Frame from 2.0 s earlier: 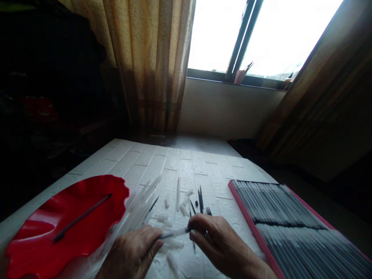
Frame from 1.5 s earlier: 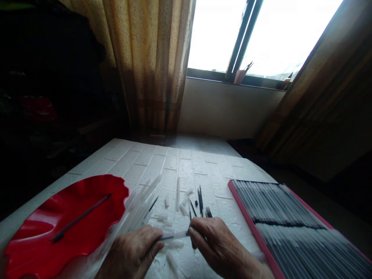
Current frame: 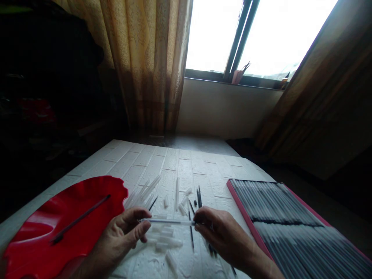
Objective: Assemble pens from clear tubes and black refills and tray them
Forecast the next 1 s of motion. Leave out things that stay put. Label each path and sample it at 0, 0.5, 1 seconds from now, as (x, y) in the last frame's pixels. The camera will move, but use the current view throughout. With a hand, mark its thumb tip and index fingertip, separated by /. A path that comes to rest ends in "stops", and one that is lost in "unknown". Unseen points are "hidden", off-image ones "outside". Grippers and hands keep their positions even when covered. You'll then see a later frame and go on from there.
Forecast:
clear pen with black refill: (167, 222) (147, 241) (150, 239)
translucent pen cap: (171, 263) (171, 258) (179, 233)
left hand: (153, 225)/(151, 219) (147, 220)/(153, 226) (159, 237)/(167, 235)
right hand: (198, 226)/(197, 229) (173, 269)/(172, 252) (185, 240)/(183, 239)

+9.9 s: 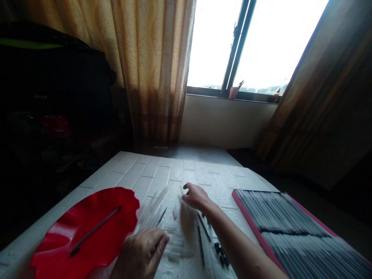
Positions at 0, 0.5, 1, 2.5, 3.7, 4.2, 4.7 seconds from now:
clear pen tube: (181, 198) (175, 234) (166, 230) (178, 239) (175, 243) stops
black pen refill: (201, 246) (201, 246) (201, 246) (190, 228) hidden hidden hidden
small black end plug: hidden hidden (204, 213) hidden (192, 235) (189, 237) (190, 238)
left hand: (168, 238)/(164, 250) (173, 243)/(174, 225) (164, 238)/(169, 228) (173, 251)/(176, 251) unknown
right hand: (180, 194)/(182, 189) (175, 231)/(176, 231) (205, 207)/(202, 211) (194, 223)/(191, 225) (194, 235)/(188, 233) (193, 233)/(185, 235) (194, 234)/(190, 241)

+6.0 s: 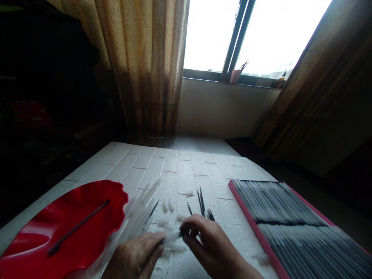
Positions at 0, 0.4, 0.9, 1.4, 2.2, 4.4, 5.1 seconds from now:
right hand: (186, 236)/(182, 238) (185, 235)/(193, 252) (185, 236)/(180, 233) (184, 234)/(191, 252) (188, 239)/(189, 245) (189, 228)/(182, 230) (189, 225)/(180, 225)

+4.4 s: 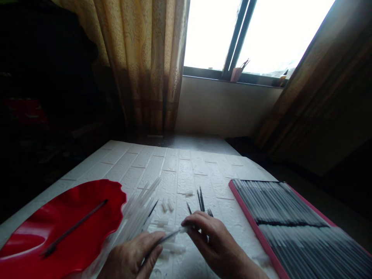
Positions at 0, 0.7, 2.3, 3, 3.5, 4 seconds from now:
clear pen tube: (163, 239) (161, 240) (161, 243) (166, 250) (165, 248) (165, 246)
translucent pen cap: (185, 229) (184, 229) (187, 229) (183, 244) (181, 242) (180, 239)
right hand: (189, 230)/(182, 232) (189, 227)/(180, 227) (184, 234)/(185, 228) (181, 240)/(189, 261) (179, 239)/(188, 253) (179, 237)/(188, 257)

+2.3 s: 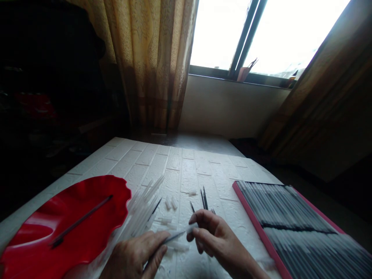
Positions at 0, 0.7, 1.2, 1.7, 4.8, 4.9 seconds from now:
clear pen tube: (166, 240) (171, 247) (170, 246) (170, 243) hidden hidden
translucent pen cap: (192, 228) (187, 242) (185, 240) (185, 237) hidden hidden
right hand: (190, 232)/(190, 226) (186, 238)/(193, 259) (183, 237)/(192, 251) (183, 235)/(192, 255) (250, 189)/(251, 185) (252, 189)/(251, 184)

